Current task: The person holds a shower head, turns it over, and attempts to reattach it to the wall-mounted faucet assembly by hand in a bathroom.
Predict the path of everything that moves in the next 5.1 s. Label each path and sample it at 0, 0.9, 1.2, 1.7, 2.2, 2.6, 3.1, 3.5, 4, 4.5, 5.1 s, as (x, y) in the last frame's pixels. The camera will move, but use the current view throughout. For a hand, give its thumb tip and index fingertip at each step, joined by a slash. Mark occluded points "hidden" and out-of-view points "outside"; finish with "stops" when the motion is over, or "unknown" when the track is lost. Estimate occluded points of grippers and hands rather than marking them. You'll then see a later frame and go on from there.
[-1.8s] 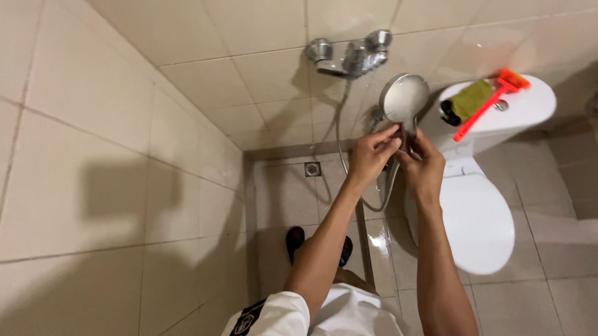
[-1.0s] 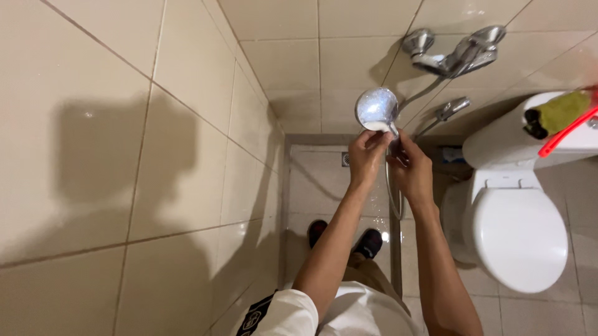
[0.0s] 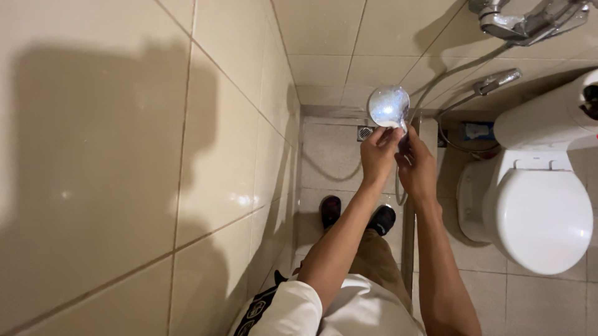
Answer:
chrome handheld shower head: (390, 110) (427, 177) (460, 204) (418, 217) (403, 228) (437, 237) (471, 258) (485, 259) (501, 253) (489, 226) (493, 167)
left hand: (400, 131)/(398, 125) (436, 197)/(434, 191) (463, 230)/(460, 223) (429, 244)/(424, 236) (415, 250)/(414, 246) (441, 258)/(439, 254) (465, 280)/(462, 276) (481, 281)/(475, 281) (494, 273)/(486, 272) (484, 248)/(476, 248) (493, 190)/(489, 186)
right hand: (399, 155)/(407, 124) (436, 227)/(446, 196) (456, 251)/(474, 226) (430, 266)/(436, 239) (418, 273)/(422, 247) (441, 285)/(452, 259) (452, 305)/(480, 284) (471, 308)/(498, 286) (486, 297)/(514, 280) (471, 278)/(504, 257) (482, 235)/(514, 208)

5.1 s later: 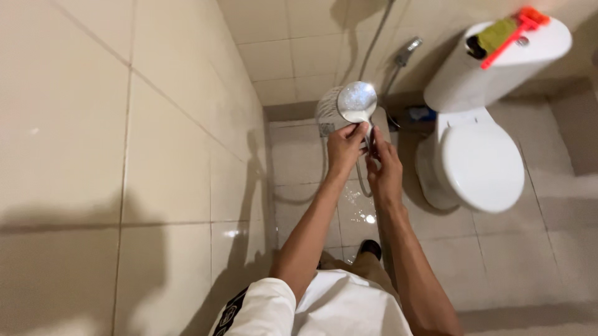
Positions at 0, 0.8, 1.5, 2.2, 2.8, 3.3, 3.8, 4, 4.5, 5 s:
chrome handheld shower head: (358, 105) (284, 8) (158, 7) (243, 114) (265, 146) (270, 144) (256, 147) (236, 147) (116, 165) (73, 243)
left hand: (365, 123)/(367, 123) (316, 47)/(295, 29) (215, 51)/(184, 38) (278, 132)/(262, 123) (296, 162)/(282, 153) (300, 158)/(286, 149) (289, 160)/(276, 150) (273, 158)/(256, 150) (196, 183)/(155, 178) (183, 242)/(134, 248)
right hand: (370, 158)/(376, 127) (326, 71)/(316, 24) (244, 75)/(208, 23) (297, 142)/(275, 114) (311, 171)/(295, 148) (315, 171)/(298, 146) (305, 174)/(287, 150) (289, 170)/(268, 147) (217, 182)/(172, 155) (186, 238)/(137, 221)

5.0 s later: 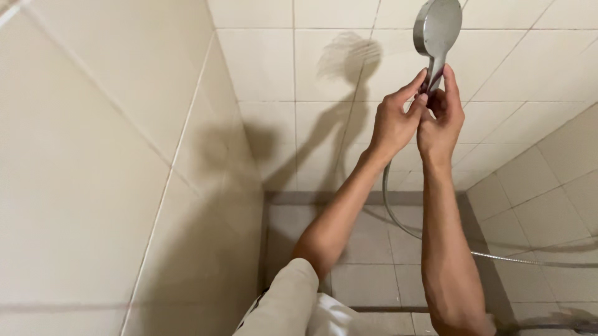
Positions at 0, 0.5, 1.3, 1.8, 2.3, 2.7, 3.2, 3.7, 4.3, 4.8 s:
chrome handheld shower head: (437, 35) (348, 63) (268, 84) (280, 100) (320, 146) (338, 172) (351, 180) (323, 123) (239, 39) (220, 14)
left hand: (424, 97)/(424, 69) (356, 123)/(350, 101) (286, 134)/(279, 115) (304, 140)/(293, 124) (343, 176)/(332, 162) (360, 198)/(349, 186) (372, 204)/(361, 193) (335, 161)/(325, 144) (258, 84)/(246, 69) (236, 57)/(228, 43)
right hand: (421, 102)/(445, 67) (358, 127)/(366, 87) (294, 146)/(294, 105) (309, 151)/(306, 116) (348, 188)/(344, 157) (366, 211)/(361, 184) (376, 217)/(373, 189) (333, 170)/(342, 140) (259, 95)/(262, 60) (240, 72)/(245, 39)

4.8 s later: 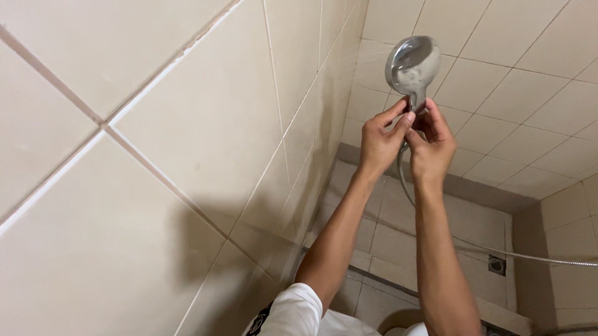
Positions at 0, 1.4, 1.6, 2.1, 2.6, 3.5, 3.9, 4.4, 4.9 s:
chrome handheld shower head: (413, 71) (380, 53) (376, 56) (365, 55) (344, 39) (354, 13) (371, 52) (426, 82) (478, 102)
left hand: (412, 114)/(407, 97) (379, 93)/(376, 77) (376, 95)/(374, 80) (373, 93)/(366, 76) (359, 83)/(350, 62) (356, 63)/(352, 44) (372, 92)/(370, 76) (419, 120)/(421, 106) (467, 138)/(467, 125)
right hand: (408, 127)/(426, 98) (378, 101)/(393, 78) (376, 103)/(390, 80) (372, 98)/(381, 75) (355, 88)/(362, 57) (348, 69)/(360, 41) (369, 98)/(381, 72) (417, 124)/(437, 104) (463, 145)/(485, 125)

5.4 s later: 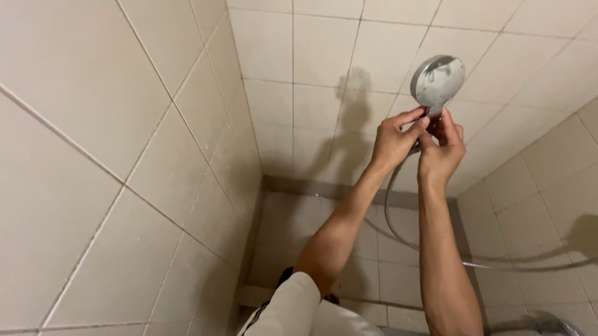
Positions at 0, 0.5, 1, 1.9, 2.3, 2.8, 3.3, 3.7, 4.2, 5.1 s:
chrome handheld shower head: (437, 86) (402, 66) (380, 36) (492, 54) (496, 112) (492, 156) (496, 182) (498, 179) (508, 185) (553, 180)
left hand: (426, 120)/(426, 108) (398, 99)/(394, 88) (379, 75)/(376, 63) (470, 84)/(474, 77) (476, 129)/(479, 126) (470, 164)/(475, 162) (470, 192)/(476, 188) (471, 196)/(479, 190) (482, 205)/(489, 198) (529, 203)/(537, 196)
right hand: (420, 127)/(441, 108) (393, 110)/(407, 85) (374, 86)/(386, 56) (462, 88)/(485, 74) (466, 139)/(491, 131) (452, 180)/(487, 173) (445, 200)/(490, 197) (452, 206)/(496, 195) (468, 215)/(505, 202) (511, 217)/(547, 199)

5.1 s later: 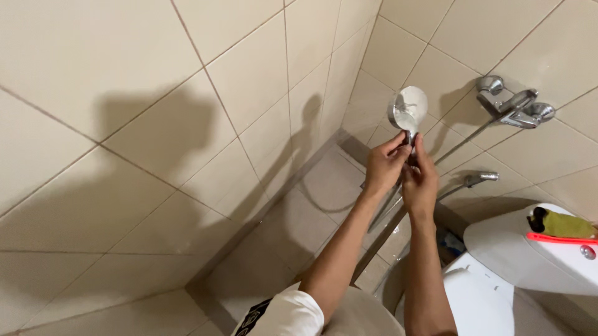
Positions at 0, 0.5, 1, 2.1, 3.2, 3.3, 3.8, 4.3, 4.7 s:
chrome handheld shower head: (408, 113) (412, 106) (399, 99) (419, 2) (435, 17) outside (443, 14) (497, 29) (512, 47)
left hand: (409, 147)/(406, 131) (403, 137)/(403, 123) (385, 132)/(387, 120) (400, 54)/(404, 32) (419, 54)/(418, 42) (429, 39)/(432, 23) (429, 48)/(431, 37) (475, 59)/(478, 50) (488, 74)/(490, 72)
right hand: (406, 166)/(419, 136) (393, 153)/(415, 127) (376, 148)/(400, 120) (386, 76)/(418, 32) (404, 81)/(434, 43) (414, 67)/(449, 31) (417, 73)/(445, 38) (452, 79)/(490, 51) (466, 90)/(504, 65)

